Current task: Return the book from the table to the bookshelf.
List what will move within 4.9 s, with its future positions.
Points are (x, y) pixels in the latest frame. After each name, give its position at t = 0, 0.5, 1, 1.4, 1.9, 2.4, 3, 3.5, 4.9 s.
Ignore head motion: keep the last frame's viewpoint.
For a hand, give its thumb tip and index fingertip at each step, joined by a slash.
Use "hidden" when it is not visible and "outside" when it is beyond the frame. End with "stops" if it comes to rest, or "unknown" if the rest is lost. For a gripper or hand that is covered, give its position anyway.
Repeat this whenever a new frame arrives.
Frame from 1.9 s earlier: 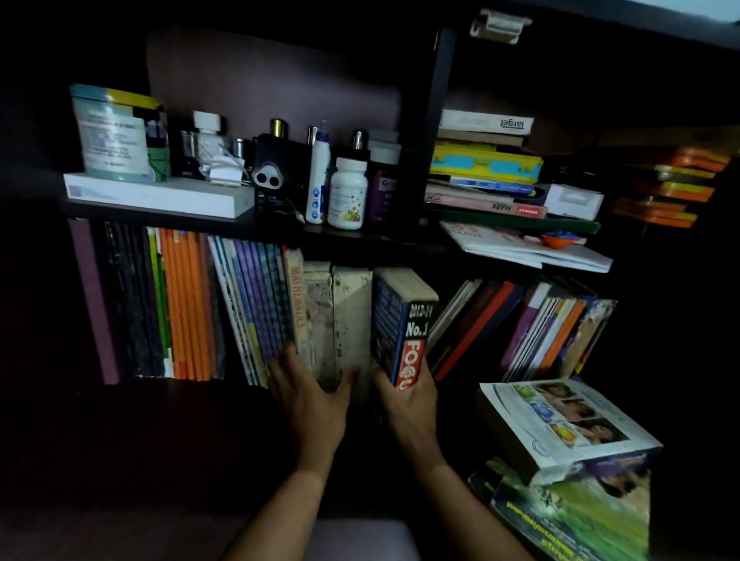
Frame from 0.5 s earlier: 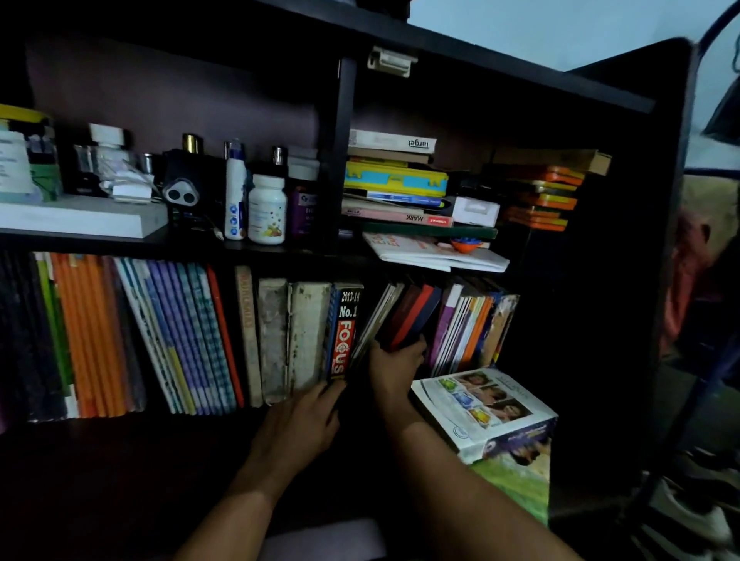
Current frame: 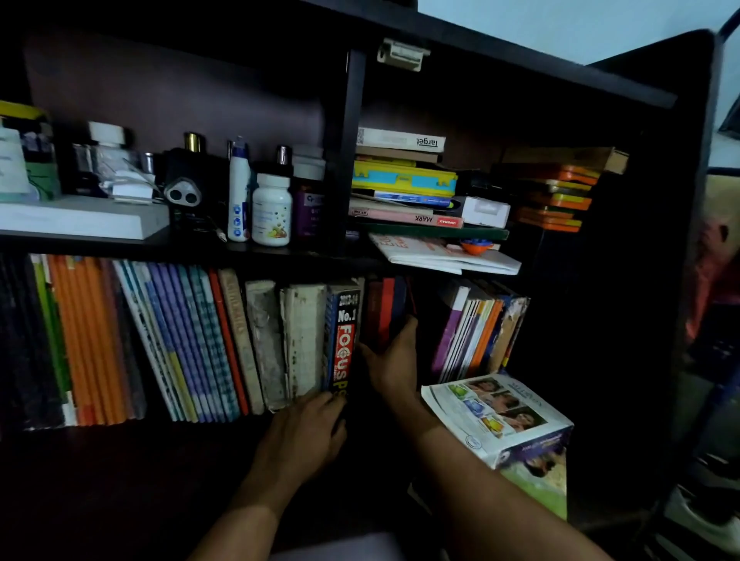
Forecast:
bunch of red and dark books: (385, 315) (369, 328) (369, 335) stops
purple and white book: (450, 329) (450, 329) (450, 329) (450, 329) (430, 332) (400, 337) stops
thick white book with purple spine: (497, 419) (497, 419) (481, 418) (463, 423) (463, 423) (463, 423) (484, 414) (498, 334) (446, 349)
left hand: (343, 428)/(339, 423) (339, 434)/(343, 409) (342, 423)/(350, 394) (334, 434)/(345, 404) (340, 421)/(348, 393) (339, 426)/(344, 400) (330, 432)/(340, 417) (337, 443)/(337, 422) (343, 440)/(338, 429)
right hand: (356, 346)/(393, 318) (378, 356)/(386, 335) (489, 389)/(520, 375) (441, 326)/(471, 313) (423, 305)/(439, 296) (393, 310)/(411, 304) (509, 408)/(532, 425) (481, 371)/(529, 326) (418, 380)/(448, 369)

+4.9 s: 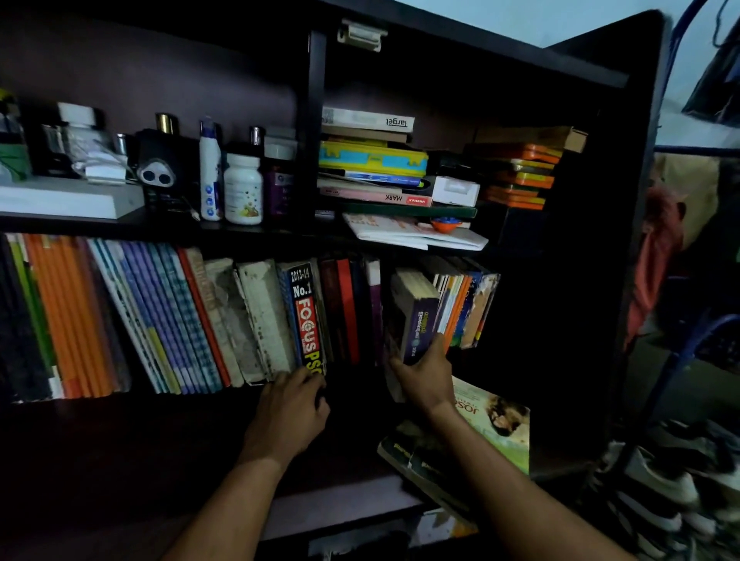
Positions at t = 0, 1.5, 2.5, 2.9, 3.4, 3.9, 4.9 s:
thick white book with purple spine: (414, 320) (404, 313) (403, 307) stops
green and blue paperback: (486, 434) (486, 434) (443, 453) (381, 428) (364, 438) (379, 416) (476, 330)
left hand: (320, 407)/(317, 398) (320, 405)/(317, 399) (373, 435)/(366, 382) (346, 403)/(355, 384) (312, 377)/(329, 380) (322, 374)/(330, 372) (429, 348)/(385, 301)
right hand: (389, 351)/(418, 340) (396, 350)/(404, 347) (467, 414)/(492, 408) (414, 408)/(417, 387) (400, 453)/(396, 407) (374, 446)/(378, 396) (453, 393)/(463, 374)

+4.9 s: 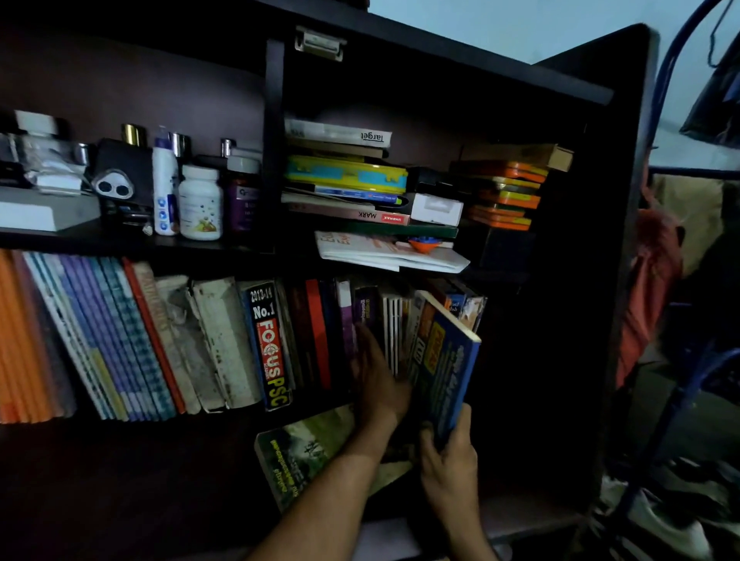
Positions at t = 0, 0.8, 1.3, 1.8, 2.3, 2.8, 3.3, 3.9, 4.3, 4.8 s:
green and blue paperback: (441, 364) (404, 338) (380, 331) (372, 324) (358, 314) (356, 320) (354, 334) stops
second green and blue paperback: (314, 453) (314, 453) (314, 453) (314, 453) (314, 453) (314, 453) (297, 441) (281, 480) (309, 413) (418, 384)
left hand: (404, 376)/(359, 324) (381, 370)/(369, 330) (376, 340)/(375, 323) (373, 335)/(356, 305) (364, 334)/(354, 308) (363, 348)/(357, 326) (332, 436)/(314, 398) (305, 438)/(310, 416) (257, 391)/(281, 404) (280, 425)/(297, 410)
right hand: (426, 430)/(437, 409) (407, 392)/(421, 367) (388, 383)/(400, 350) (363, 372)/(360, 365) (345, 350)/(341, 364) (358, 375)/(356, 373) (340, 434)/(340, 416) (314, 506)/(322, 427) (366, 432)/(363, 417) (407, 415)/(433, 389)

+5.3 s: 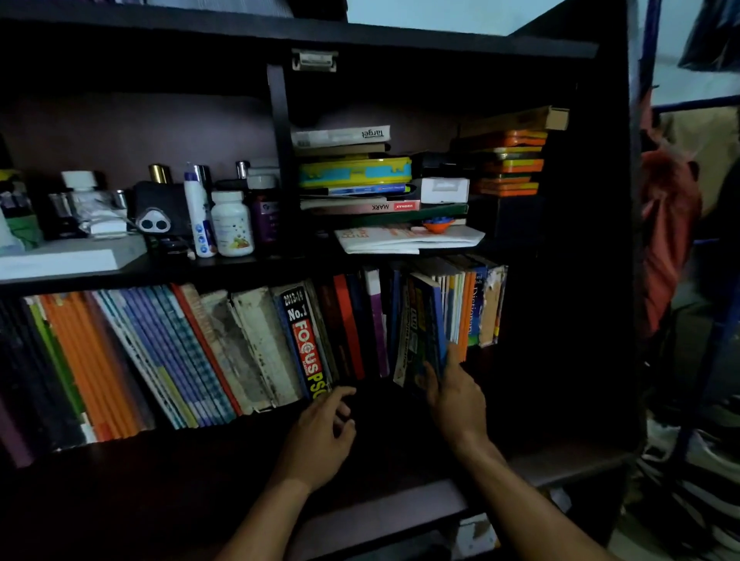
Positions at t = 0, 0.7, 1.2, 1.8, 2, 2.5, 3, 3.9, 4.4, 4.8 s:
Focus PSC book: (304, 342) (304, 342) (304, 342) (304, 342) (303, 343) (313, 336) (322, 328) (320, 326) stops
bunch of red and dark books: (346, 326) (346, 326) (346, 326) (346, 326) (346, 326) (346, 326) (368, 317) (364, 309) (364, 314) (359, 308)
purple and white book: (378, 323) (378, 323) (378, 323) (378, 323) (378, 323) (378, 323) (393, 315) (392, 295) (394, 306) (397, 317)
thick white book with purple spine: (407, 312) (407, 312) (407, 312) (407, 312) (407, 312) (407, 312) (413, 314) (416, 298) (417, 299) (416, 316)
green and blue paperback: (395, 312) (395, 312) (395, 312) (395, 312) (395, 312) (395, 312) (400, 313) (399, 283) (400, 292) (398, 306)
second green and blue paperback: (423, 330) (409, 318) (398, 319) (391, 316) (392, 317) (392, 317) (406, 317) (406, 284) (405, 292) (401, 306)
bunch of thin white and orange books: (459, 307) (459, 307) (459, 307) (459, 307) (459, 307) (437, 312) (449, 306) (452, 320) stops
left hand: (352, 419)/(358, 390) (356, 419)/(359, 390) (354, 418)/(359, 401) (354, 416)/(358, 398) (331, 399)/(301, 352) (332, 387)/(293, 343) (355, 360)/(299, 323) (337, 359)/(294, 322) stops
right hand: (423, 363)/(440, 335) (410, 341)/(421, 319) (395, 359)/(403, 331) (388, 379)/(384, 358) (387, 378)/(384, 358) (417, 347)/(469, 320) (425, 337)/(474, 309) (368, 337)/(403, 295) (385, 346)/(402, 313) (364, 355)/(368, 339)

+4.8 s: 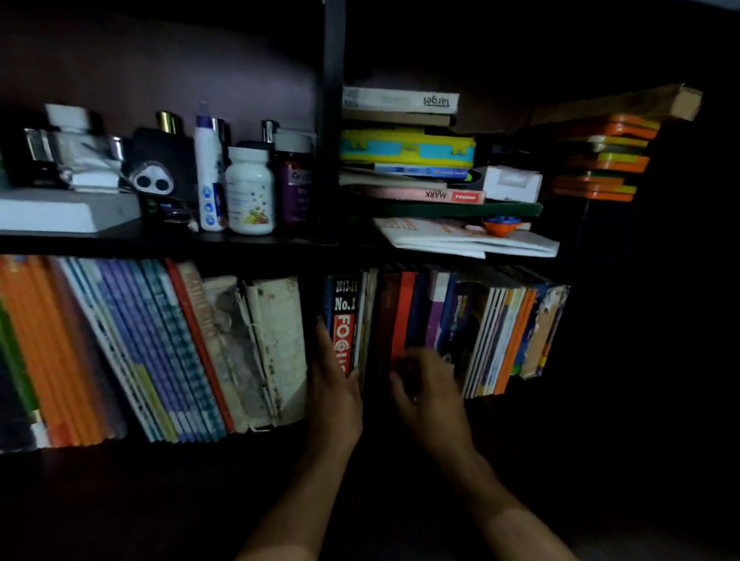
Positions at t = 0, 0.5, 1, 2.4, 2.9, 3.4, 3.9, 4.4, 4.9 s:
black diary with clasp: hidden hidden hidden hidden hidden hidden hidden outside (252, 524)
left hand: (356, 371)/(316, 321) (346, 362)/(324, 310) (345, 366)/(327, 312) (487, 556)/(461, 477) unknown
right hand: (390, 375)/(398, 356) (374, 400)/(383, 347) (350, 415)/(362, 351) outside/(489, 481) unknown

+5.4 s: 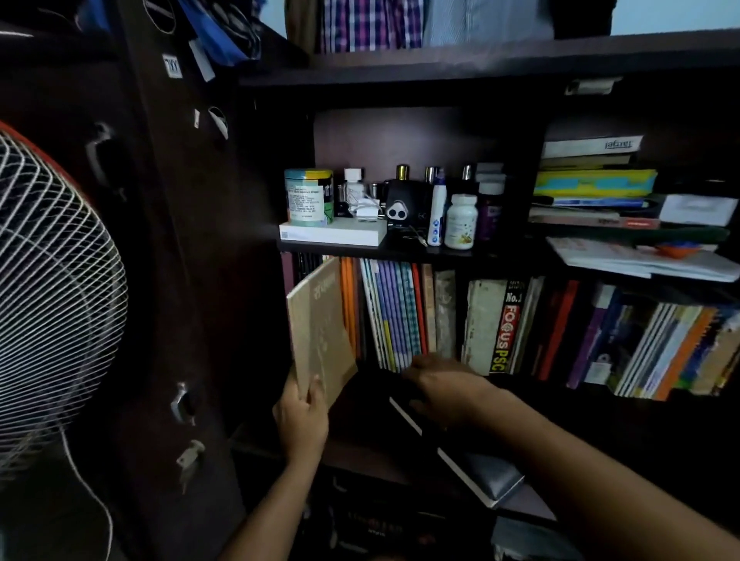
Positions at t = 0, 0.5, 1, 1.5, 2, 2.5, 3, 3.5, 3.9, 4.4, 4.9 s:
thin tan book: (321, 335) (334, 334) (370, 327) (349, 326) (363, 304) (367, 296) (365, 311) stops
black diary with clasp: (460, 451) (409, 423) (409, 423) (409, 423) (409, 423) (409, 423) (458, 435) (530, 371) (569, 358) (561, 353) (552, 352)
bunch of blue and purple notebooks: (391, 315) (389, 296) (422, 298) (421, 303) (419, 303) (414, 303) (398, 315) stops
worn off-white book: (483, 326) (483, 326) (483, 326) (483, 326) (483, 326) (483, 326) (483, 326) (483, 326) (485, 305) (469, 308) (479, 315)
left hand: (317, 380)/(310, 369) (322, 377)/(317, 368) (353, 373)/(350, 356) (354, 365)/(351, 366) (374, 333)/(354, 315) (377, 338)/(380, 322) (430, 407)/(411, 388) (503, 334)/(497, 308) (473, 373)/(496, 330) (479, 360)/(488, 314) (489, 348)/(498, 338)
right hand: (410, 399)/(403, 375) (370, 334)/(353, 310) (383, 357)/(374, 310) (384, 372)/(379, 325) (383, 367)/(382, 332) (381, 367)/(378, 339) (489, 419)/(515, 405) (531, 420)/(535, 406) (547, 399)/(580, 380) (534, 396)/(549, 382) (537, 393)/(556, 374)

